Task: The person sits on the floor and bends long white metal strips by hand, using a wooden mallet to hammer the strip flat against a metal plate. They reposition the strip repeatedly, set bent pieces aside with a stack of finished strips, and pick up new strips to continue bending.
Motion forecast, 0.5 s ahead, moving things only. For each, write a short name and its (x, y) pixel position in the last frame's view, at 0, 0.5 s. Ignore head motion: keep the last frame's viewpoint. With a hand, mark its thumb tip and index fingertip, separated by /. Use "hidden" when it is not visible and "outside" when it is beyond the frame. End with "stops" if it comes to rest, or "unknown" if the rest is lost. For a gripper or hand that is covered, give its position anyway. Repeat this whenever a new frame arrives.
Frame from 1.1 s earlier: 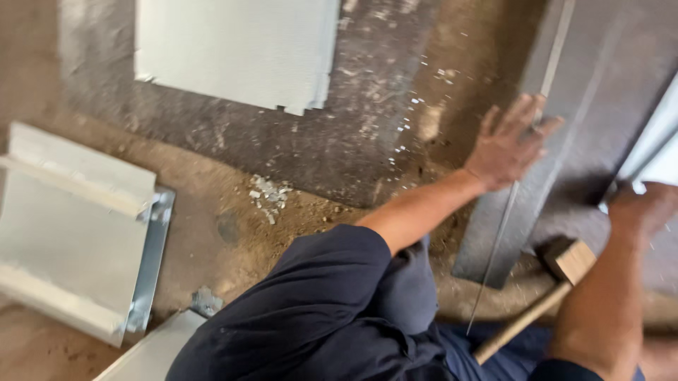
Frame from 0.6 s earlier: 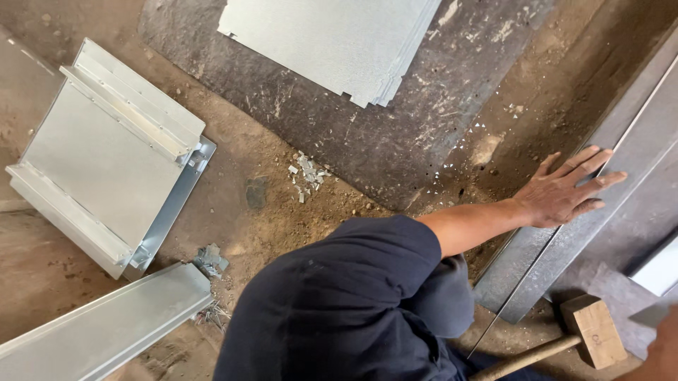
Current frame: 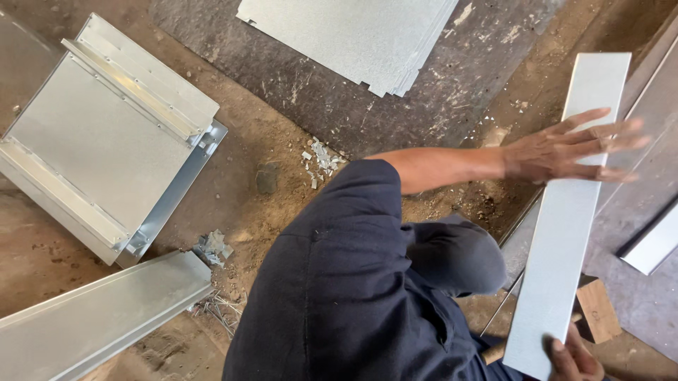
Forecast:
long white metal strip: (567, 212) (596, 116)
thin metal rod: (612, 193) (561, 215)
left hand: (598, 166)/(637, 180) (602, 139)/(588, 98)
right hand: (563, 342)/(565, 321) (504, 309)/(501, 309)

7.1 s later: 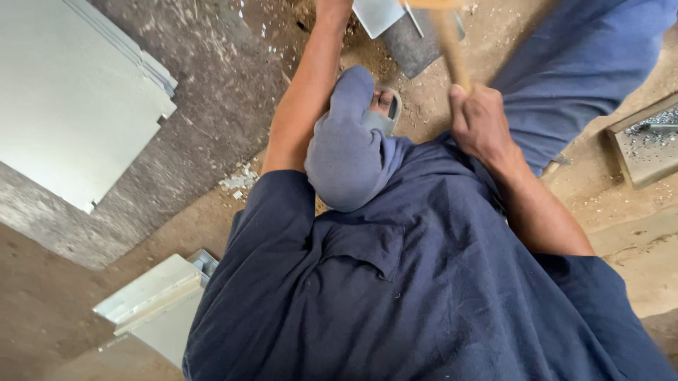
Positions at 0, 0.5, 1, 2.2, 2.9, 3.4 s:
wooden mallet: (449, 37) (459, 35) (609, 30) (622, 94) (624, 100) (626, 107)
right hand: (457, 88)/(464, 111) (470, 92)/(470, 91) (563, 45)/(550, 77) (593, 134)/(596, 126) outside (632, 158)/(611, 144)

